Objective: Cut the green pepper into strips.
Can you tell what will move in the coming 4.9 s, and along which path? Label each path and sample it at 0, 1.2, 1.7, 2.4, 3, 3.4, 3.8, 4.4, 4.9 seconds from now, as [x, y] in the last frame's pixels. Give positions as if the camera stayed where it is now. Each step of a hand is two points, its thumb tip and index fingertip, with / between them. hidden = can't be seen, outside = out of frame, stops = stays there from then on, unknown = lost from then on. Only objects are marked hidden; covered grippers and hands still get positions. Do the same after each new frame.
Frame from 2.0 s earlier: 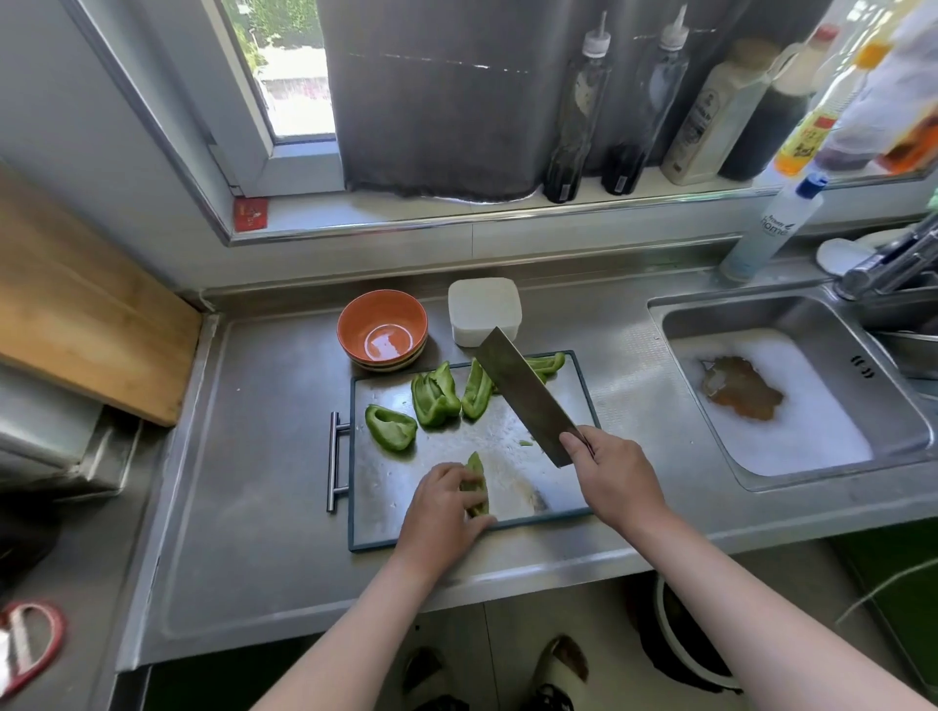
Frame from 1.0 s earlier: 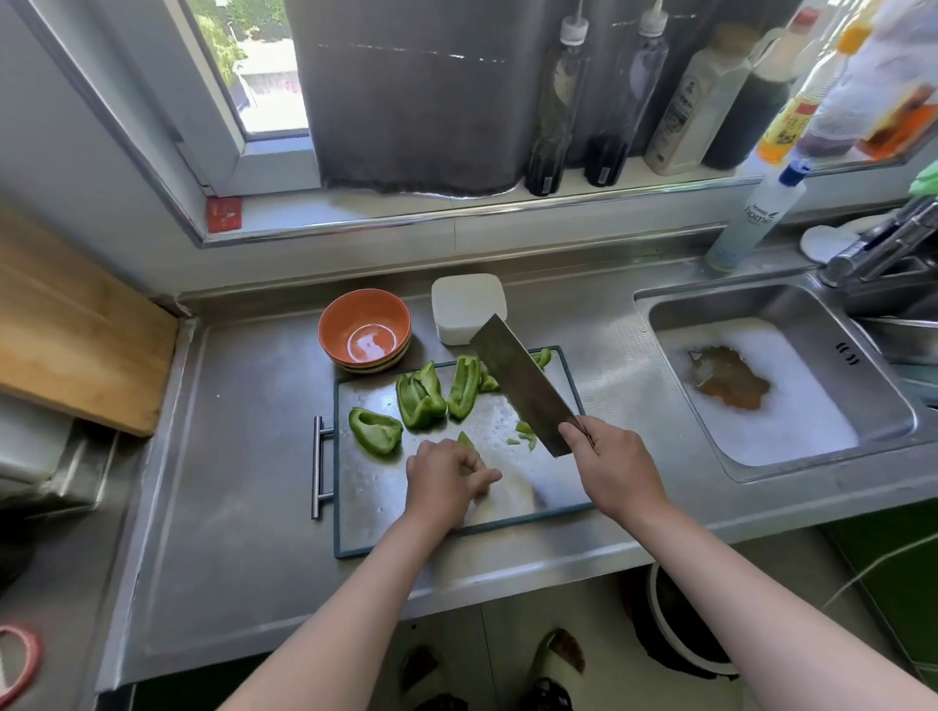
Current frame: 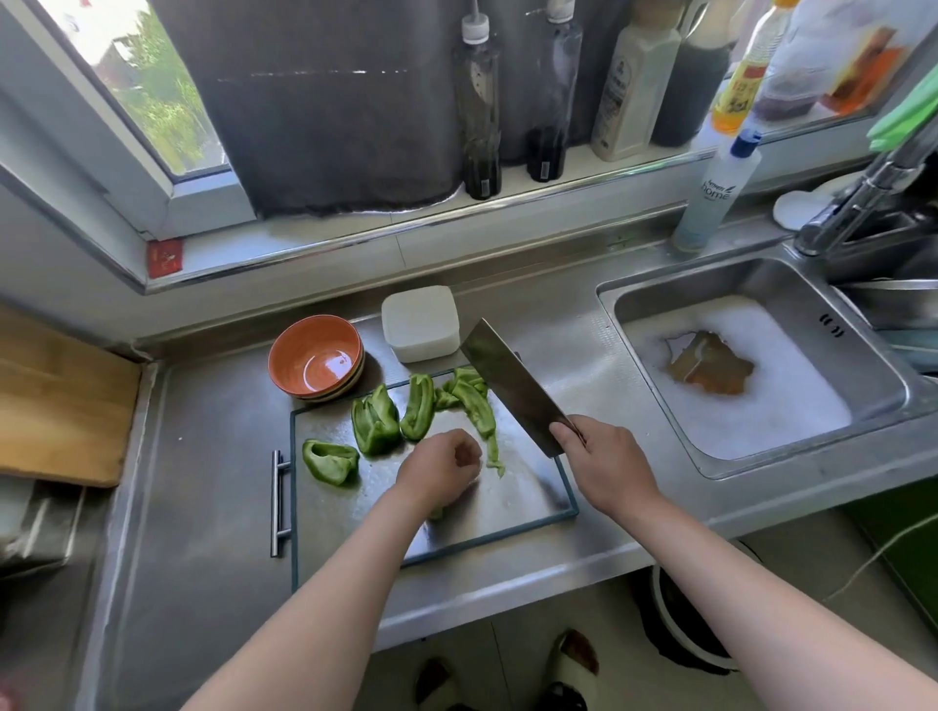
steel cleaver: [520, 393] [499, 382] [483, 382] [548, 357] [418, 365] [348, 421] [344, 462] [341, 487] [345, 487]
narrow green pepper piece: [435, 513] hidden [418, 493] [496, 416] [514, 391] stops
wide curved green pepper piece: [330, 462] [330, 462] [330, 462] [330, 462] [341, 478] [348, 489] [361, 488] [364, 484] [372, 485]
left hand: [473, 467]/[476, 461] [472, 476]/[485, 475] [417, 500]/[435, 471] [507, 379]/[521, 368] [351, 444]/[352, 419] [335, 508]/[342, 467] [341, 523]/[348, 505] [360, 506]/[371, 486] [367, 516]/[376, 487]
right hand: [558, 424]/[560, 451] [539, 414]/[548, 444] [518, 410]/[522, 440] [577, 384]/[573, 413] [455, 392]/[462, 419] [389, 443]/[401, 467] [376, 476]/[386, 489] [388, 522]/[390, 518] [398, 531]/[397, 525]

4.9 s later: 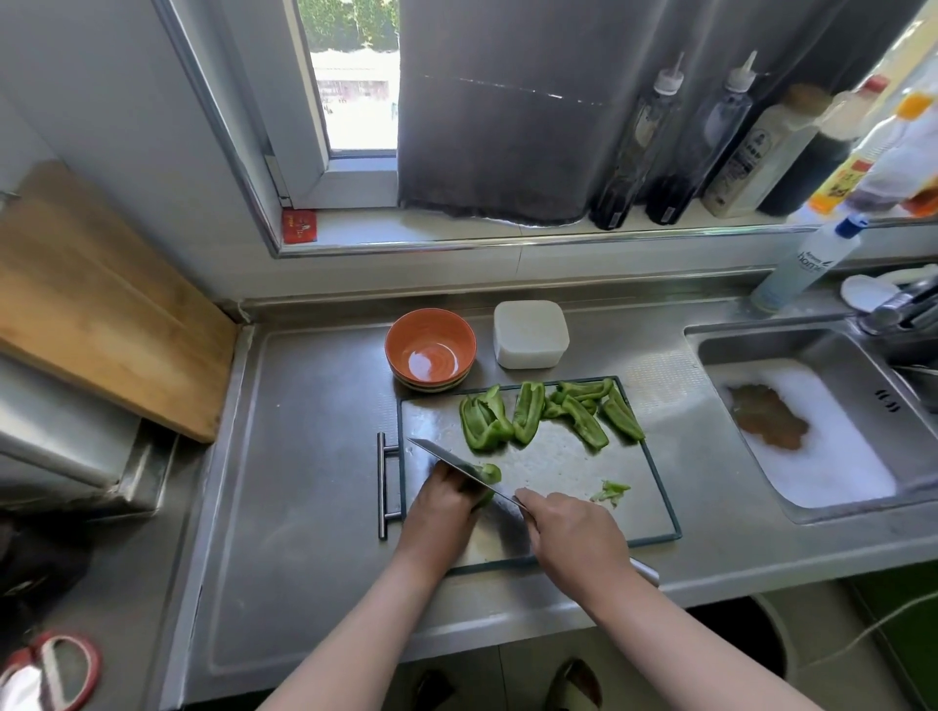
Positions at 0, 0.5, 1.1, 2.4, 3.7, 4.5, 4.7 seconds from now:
steel cleaver: [478, 478] [492, 465] [505, 454] [571, 477] [641, 435] [624, 413] [600, 412]
wide curved green pepper piece: [484, 481] [481, 492] [474, 496] stops
left hand: [483, 510]/[495, 483] [486, 502]/[496, 486] [490, 514]/[479, 495] [533, 513]/[538, 511] [562, 460]/[559, 455] [587, 454]/[585, 442] [522, 444]/[545, 442]
right hand: [533, 528]/[530, 522] [534, 493]/[528, 501] [539, 474]/[550, 498] [620, 495]/[621, 513] [680, 457]/[693, 486] [658, 437]/[665, 463] [636, 438]/[655, 465]

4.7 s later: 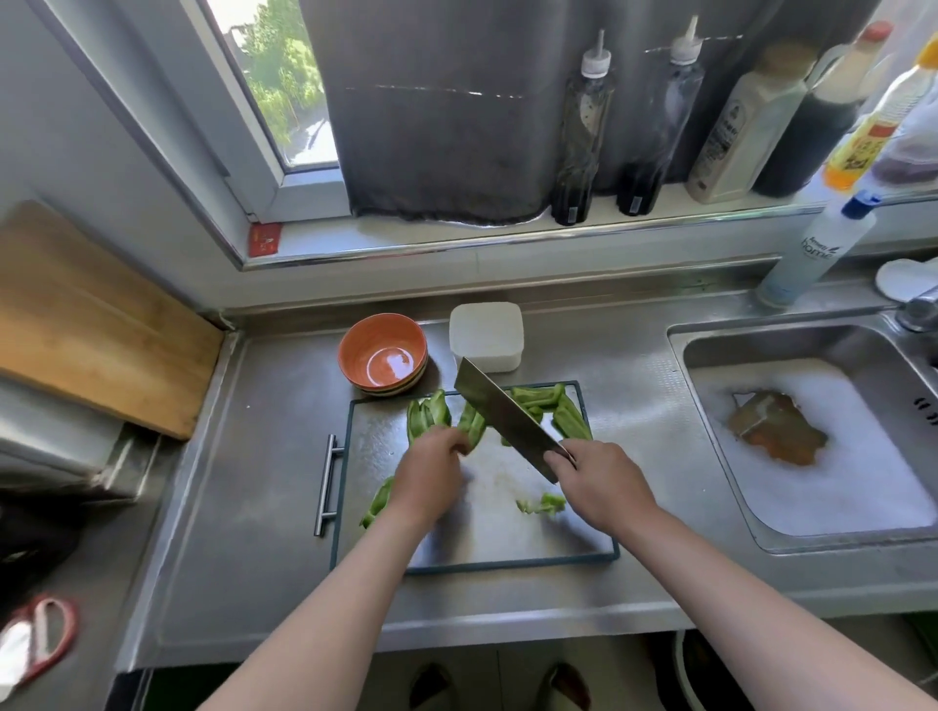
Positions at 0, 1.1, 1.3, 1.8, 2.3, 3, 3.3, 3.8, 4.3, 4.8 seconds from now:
steel cleaver: [514, 422] [414, 470] [386, 474] [373, 496] [375, 503] [410, 478] [409, 483] [400, 486] [419, 476] [414, 483]
wide curved green pepper piece: [380, 500] [372, 526] [380, 523] [386, 526] [380, 516] [378, 528] [382, 523] [383, 505] stops
left hand: [445, 452]/[471, 450] [363, 532]/[379, 527] [383, 534]/[390, 524] [390, 531]/[394, 524] [389, 540]/[399, 522] [404, 540]/[413, 494] [411, 542]/[414, 503] [406, 508]/[411, 504] [418, 511]/[427, 499] [414, 511]/[421, 507]
right hand: [552, 451]/[565, 481] [449, 497]/[457, 527] [422, 501]/[432, 530] [414, 518]/[424, 545] [426, 533]/[431, 547] [443, 505]/[448, 520] [444, 511]/[450, 524] [459, 519]/[453, 517] [465, 507]/[466, 521] [465, 512]/[466, 526]

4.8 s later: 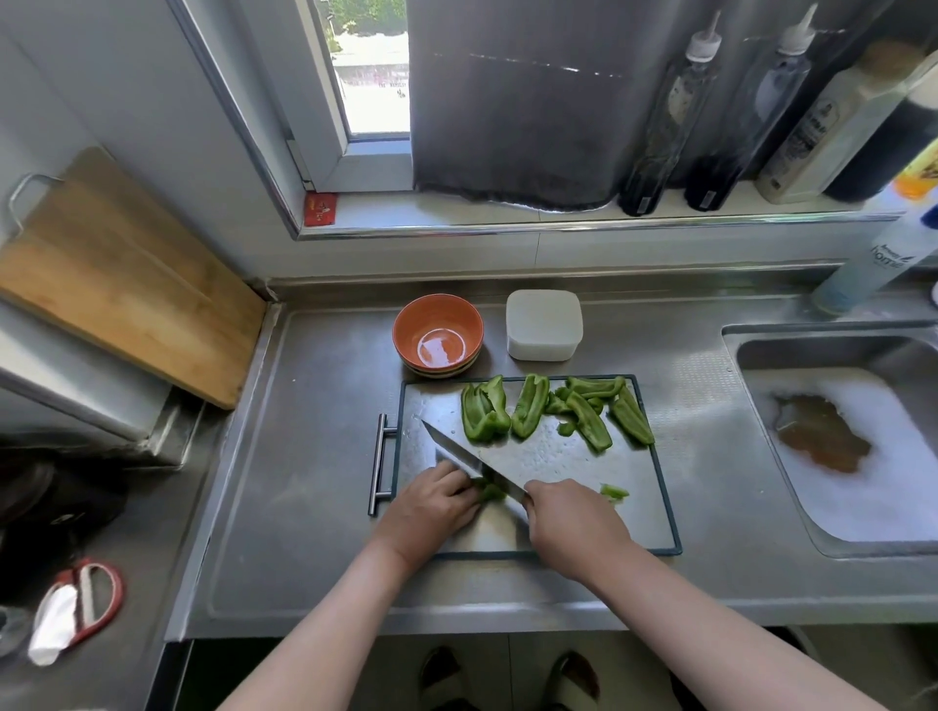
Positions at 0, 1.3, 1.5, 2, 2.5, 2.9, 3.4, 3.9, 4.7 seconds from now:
steel cleaver: [484, 468] [564, 414] [578, 405] [561, 445] [570, 460] [578, 464] [550, 489] [542, 487] [529, 475]
small green pepper offcut: hidden hidden hidden [540, 478] [544, 477] [537, 485] [527, 495] hidden hidden
left hand: [481, 496]/[485, 493] [494, 467]/[498, 465] [536, 472]/[540, 467] [527, 485]/[528, 482] [540, 494]/[538, 488] [533, 493]/[535, 491] [533, 506]/[530, 508] stops
right hand: [536, 499]/[538, 514] [600, 449]/[605, 475] [616, 441]/[616, 465] [606, 475]/[610, 498] [616, 488]/[619, 508] [630, 493]/[626, 507] [599, 509]/[596, 525] [592, 513]/[593, 524] [574, 496]/[583, 516]

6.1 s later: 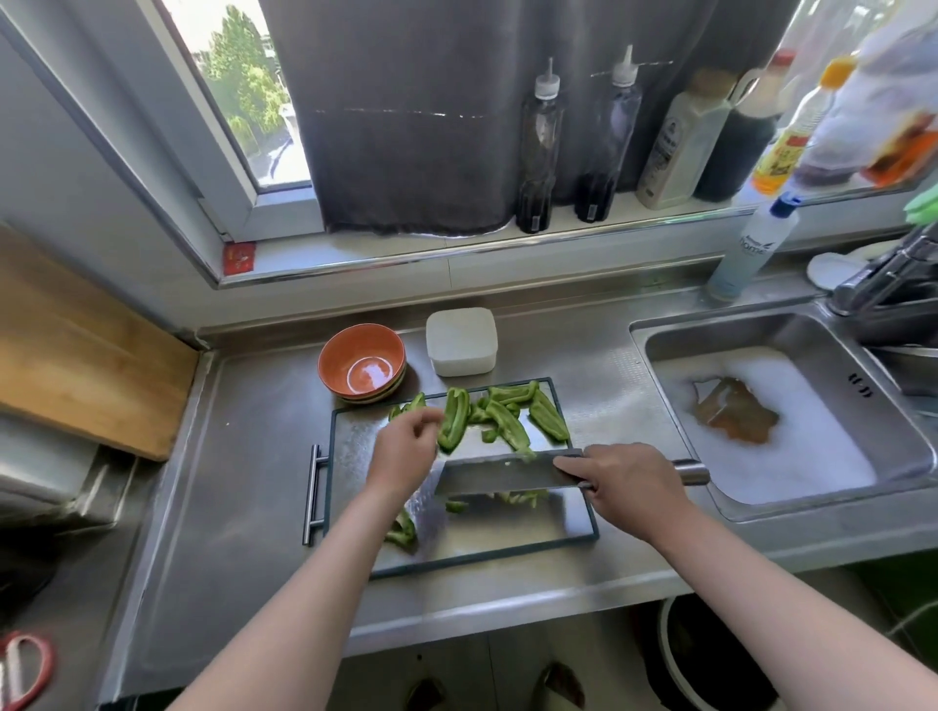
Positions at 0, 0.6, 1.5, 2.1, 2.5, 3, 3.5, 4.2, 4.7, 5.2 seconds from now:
steel cleaver: [528, 471] [551, 456] [502, 418] [443, 429] [392, 472] [380, 487] [385, 489] [378, 484] [389, 482] [421, 425]
wide curved green pepper piece: [402, 531] [402, 531] [402, 531] [402, 531] [381, 518] [393, 509] [397, 511] [392, 498] [373, 513] [398, 492]
small green pepper offcut: [456, 506] [456, 506] [459, 474] [452, 461] [446, 451] stops
left hand: [434, 425]/[445, 417] [436, 456]/[440, 455] [457, 471]/[455, 471] [368, 479]/[372, 477] [387, 548]/[389, 538] [389, 518]/[397, 506] [391, 522]/[399, 509] [388, 521]/[401, 514] [376, 533]/[384, 516] [399, 481]/[396, 469]
right hand: [604, 517]/[576, 491] [602, 469]/[587, 473] [551, 449]/[560, 467] [485, 461]/[487, 476] [433, 488]/[438, 510] [420, 500]/[418, 503] [441, 515]/[434, 523] [427, 511]/[428, 522] [425, 499]/[428, 515] [456, 451]/[462, 473]

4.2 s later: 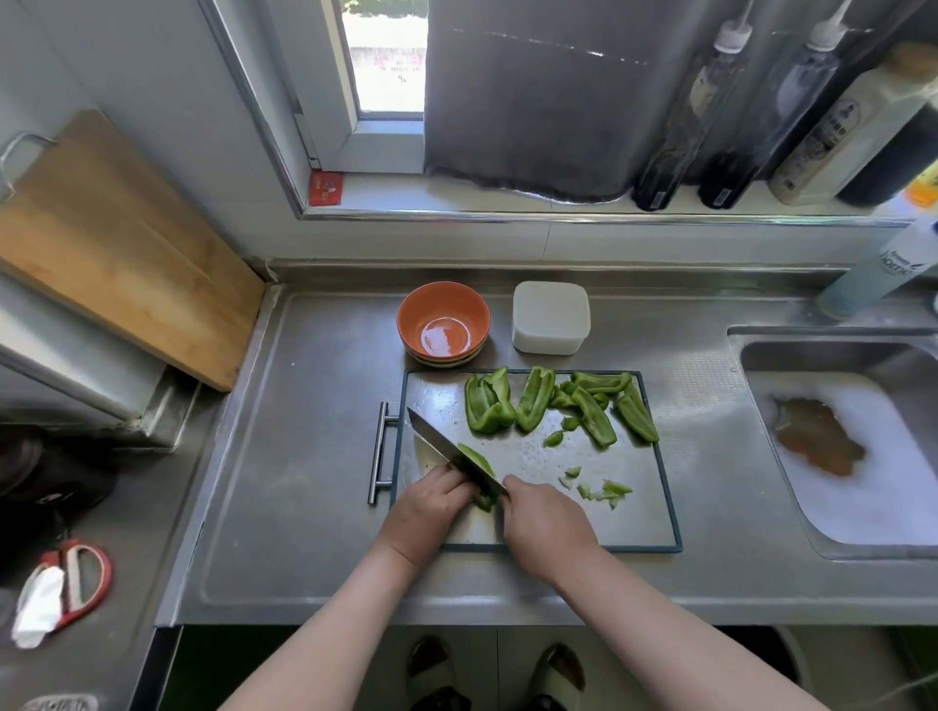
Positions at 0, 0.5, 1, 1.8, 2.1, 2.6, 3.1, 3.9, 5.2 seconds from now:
steel cleaver: [462, 457] [475, 457] [521, 404] [570, 486] [568, 503] [570, 510] [565, 527] [553, 527] [543, 530]
wide curved green pepper piece: [476, 475] [455, 486] [485, 470] [523, 495] [521, 499] [522, 501] [516, 505] [508, 505] [498, 506]
left hand: [463, 496]/[476, 491] [448, 505]/[459, 490] [481, 457]/[476, 443] [512, 490]/[514, 491] [514, 498]/[513, 494] [512, 495]/[513, 494] [513, 496]/[514, 493] [504, 495]/[507, 494] [493, 492]/[499, 496]
right hand: [512, 494]/[511, 506] [514, 482]/[513, 499] [558, 438]/[562, 464] [596, 522]/[584, 542] [594, 536]/[580, 555] [592, 542]/[580, 557] [589, 556]/[576, 566] [576, 557]/[564, 569] [565, 559]/[553, 568]

